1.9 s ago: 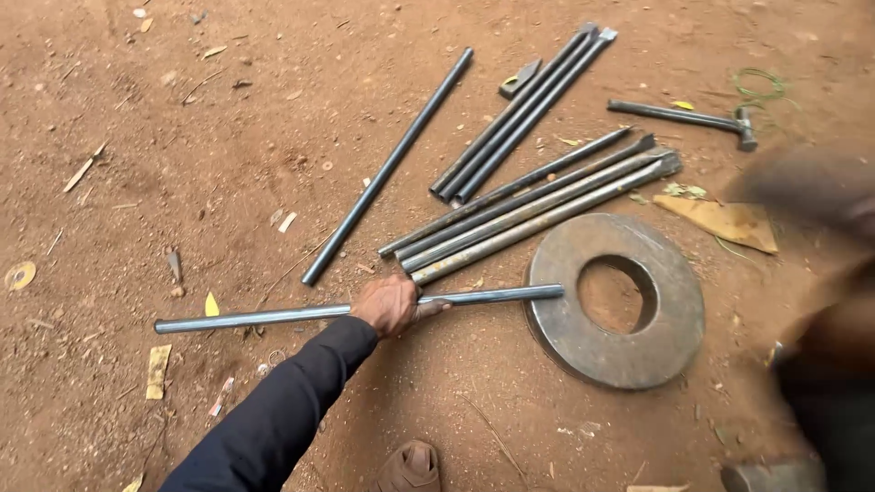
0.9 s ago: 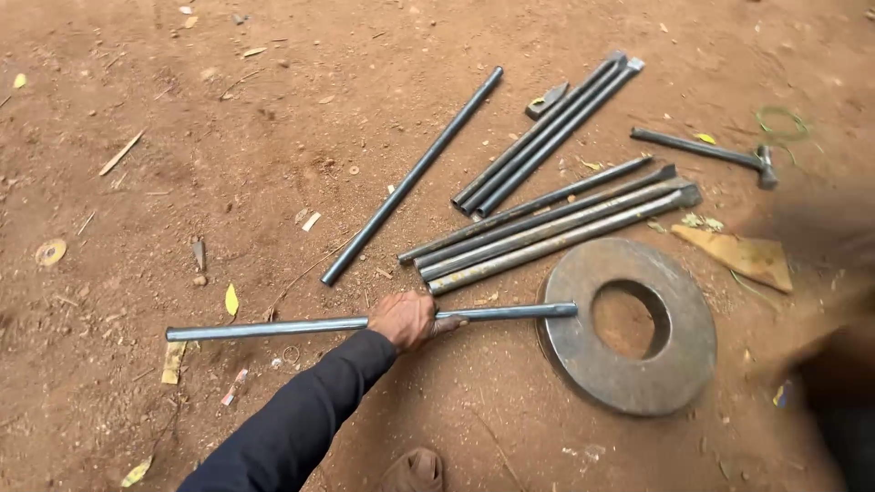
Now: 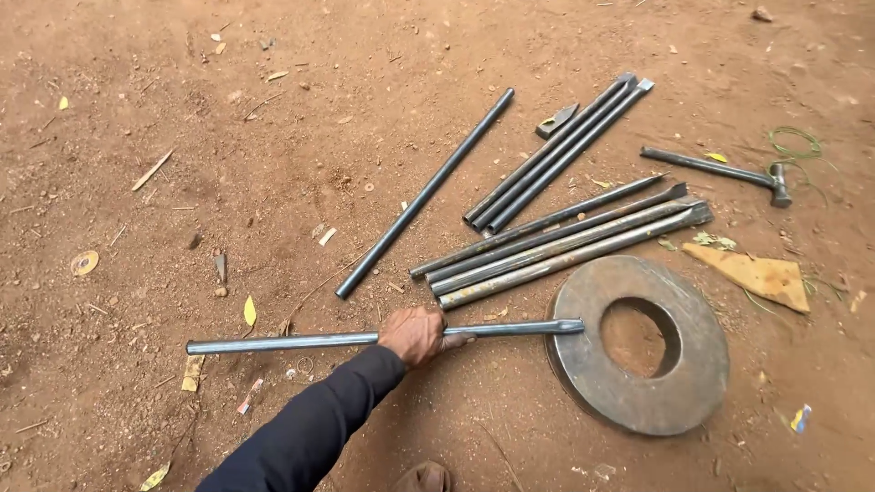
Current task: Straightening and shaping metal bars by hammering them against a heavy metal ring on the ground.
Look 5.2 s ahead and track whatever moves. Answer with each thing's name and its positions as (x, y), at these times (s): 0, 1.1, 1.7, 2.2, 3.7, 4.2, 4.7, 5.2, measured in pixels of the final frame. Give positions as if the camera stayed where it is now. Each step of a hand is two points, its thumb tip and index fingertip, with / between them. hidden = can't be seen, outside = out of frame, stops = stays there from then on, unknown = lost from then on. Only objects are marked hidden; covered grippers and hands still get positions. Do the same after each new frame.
steel bar with flattened tip: (383, 338) (379, 351) (376, 355) (375, 354) (368, 360) (369, 360) (373, 344) (377, 342)
heavy hammer with black handle: hidden (602, 351) outside (603, 359) (696, 314) (645, 309) (596, 346) outside
left hand: (467, 343)/(424, 343) (461, 349)/(426, 349) (465, 352)/(426, 347) (445, 338)/(430, 343) (464, 354)/(427, 352) (463, 356)/(433, 351) (440, 330)/(425, 336) (468, 343)/(430, 340)
right hand: (677, 419)/(679, 405) (598, 404)/(611, 406) (788, 271)/(782, 310) (583, 418)/(599, 401) (652, 347)/(676, 330) (631, 383)/(643, 366) (602, 403)/(614, 391) (759, 340)/(802, 326)

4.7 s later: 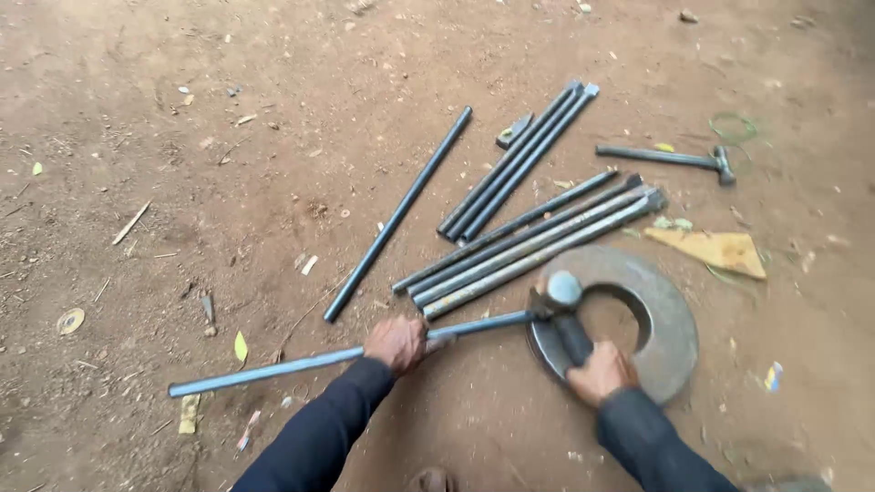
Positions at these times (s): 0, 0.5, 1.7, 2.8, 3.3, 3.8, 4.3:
heavy hammer with black handle: (566, 324) (783, 184) (594, 313) (583, 332) (793, 112) (614, 316) (779, 163)
left hand: (423, 331)/(410, 339) (448, 337)/(414, 341) (452, 340)/(413, 343) (447, 339)/(403, 331) (446, 334)/(404, 340) (420, 335)/(412, 339) (441, 337)/(405, 344)
right hand: (578, 375)/(588, 363) (678, 284)/(714, 268) (596, 311)/(616, 299) (594, 388)/(594, 393) (682, 328)/(696, 330) (599, 379)/(631, 392) (639, 385)/(650, 389)

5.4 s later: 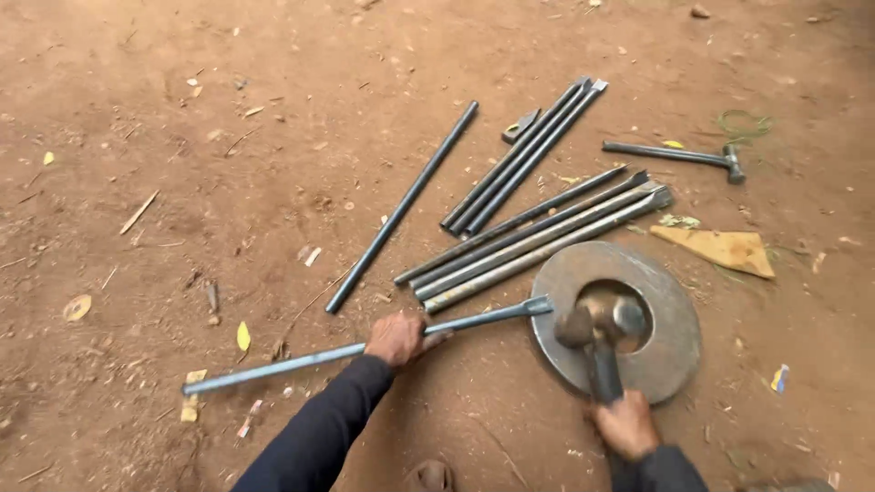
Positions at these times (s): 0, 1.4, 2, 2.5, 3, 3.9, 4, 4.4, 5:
heavy hammer with black handle: (603, 358) (598, 393) (680, 359) (573, 351) (610, 348) (585, 318) (627, 295) (730, 227) (711, 229)
right hand: (594, 409)/(606, 416) (575, 430)/(593, 409) (628, 387)/(642, 384) (583, 373)/(605, 359) (584, 393)/(614, 401) (576, 380)/(588, 367) (597, 360)/(620, 359) (684, 266)/(709, 243) (672, 302)/(714, 320)

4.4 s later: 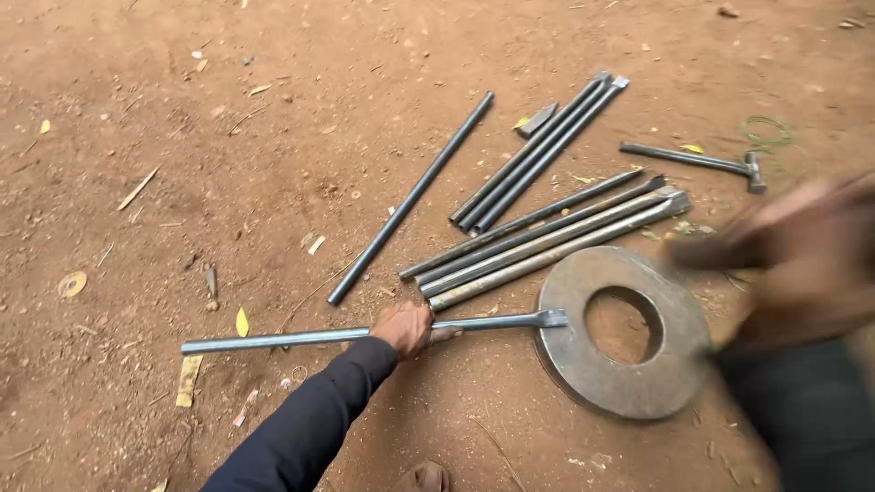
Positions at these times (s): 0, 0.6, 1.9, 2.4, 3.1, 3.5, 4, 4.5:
steel bar with flattened tip: (373, 333) (368, 336) (367, 341) (364, 346) (369, 346) (371, 337) (381, 356) (364, 347)
heavy hammer with black handle: (766, 243) (744, 243) (632, 337) (779, 248) (706, 275) (624, 333) (619, 385) (659, 369)
left hand: (457, 335)/(417, 339) (460, 335)/(418, 334) (458, 336)/(417, 335) (454, 339)/(422, 330) (451, 336)/(422, 331) (457, 339)/(421, 332) (437, 354)/(415, 333) (444, 335)/(416, 340)
right hand: (712, 281)/(740, 258) (695, 317)/(740, 339) (625, 363)/(655, 329) (708, 315)/(716, 326) (662, 350)/(674, 349) (615, 381)/(630, 374) (611, 441)/(625, 431) (622, 423)/(637, 422)

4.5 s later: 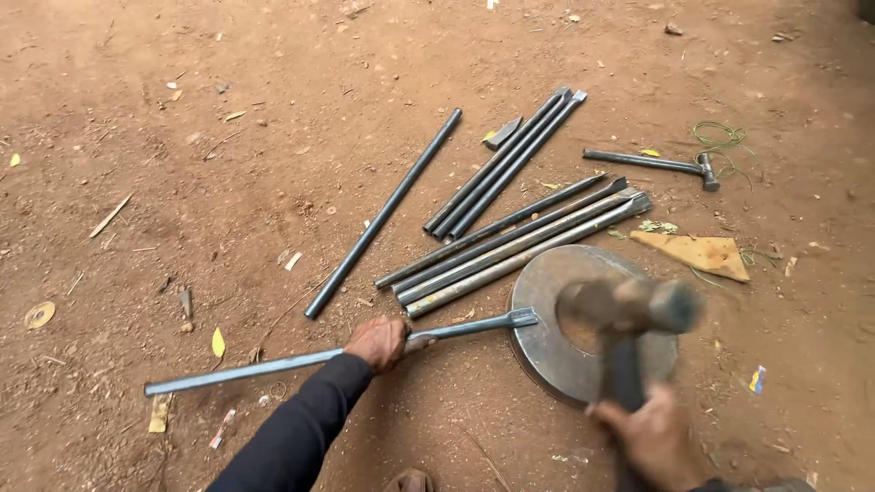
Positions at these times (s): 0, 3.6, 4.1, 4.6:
steel bar with flattened tip: (342, 354) (494, 155) stops
plain round steel bar: (384, 213) (384, 213) (385, 214) (352, 337)
heavy hammer with black handle: (622, 348) hidden hidden (564, 395)
left hand: (421, 337)/(394, 346) (433, 185)/(427, 182) (380, 224)/(369, 230) (339, 344)/(319, 343)

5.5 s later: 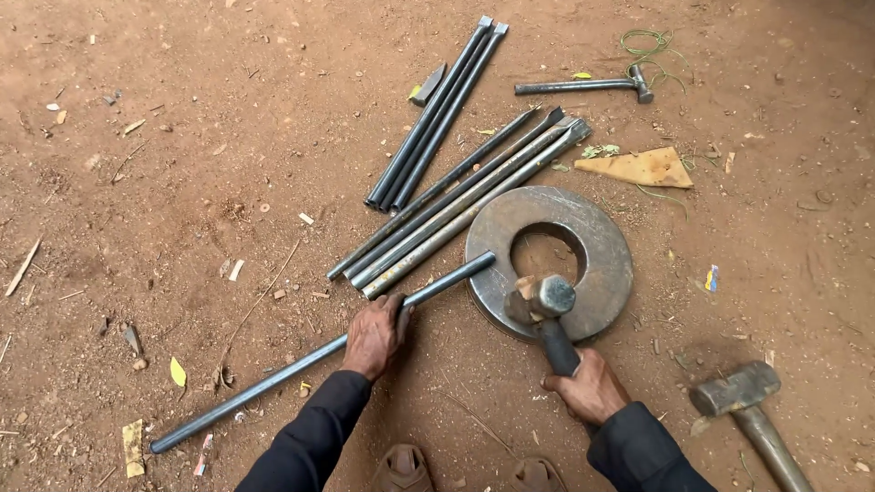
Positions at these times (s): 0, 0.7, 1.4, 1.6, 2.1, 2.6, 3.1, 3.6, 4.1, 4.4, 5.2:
plain round steel bar: (328, 350) (327, 350) (326, 350) (325, 348) (331, 349) (332, 353) (328, 350) (306, 329) (299, 332) (302, 333) (301, 320)
heavy hammer with black handle: (551, 333) (553, 338) (554, 337) (554, 337) (555, 340) (557, 342) (562, 347) (562, 346) (550, 331) (552, 330) (525, 306)
left hand: (408, 308)/(401, 300) (412, 308)/(396, 308) (414, 307)/(397, 316) (420, 302)/(397, 319) (422, 307)/(384, 334) (424, 303)/(403, 333) (421, 303)/(389, 327) (426, 297)/(394, 304) (425, 297)/(389, 304) (427, 298)/(393, 307) (421, 294)/(390, 298)
right hand: (548, 382)/(559, 378) (547, 382)/(560, 379) (547, 381)/(562, 382) (547, 382)/(561, 382) (546, 382)/(561, 379) (549, 384)/(561, 381) (551, 385)/(565, 382) (549, 386)/(564, 385) (540, 386)/(557, 348) (533, 383)/(543, 357) (517, 356)/(529, 335)

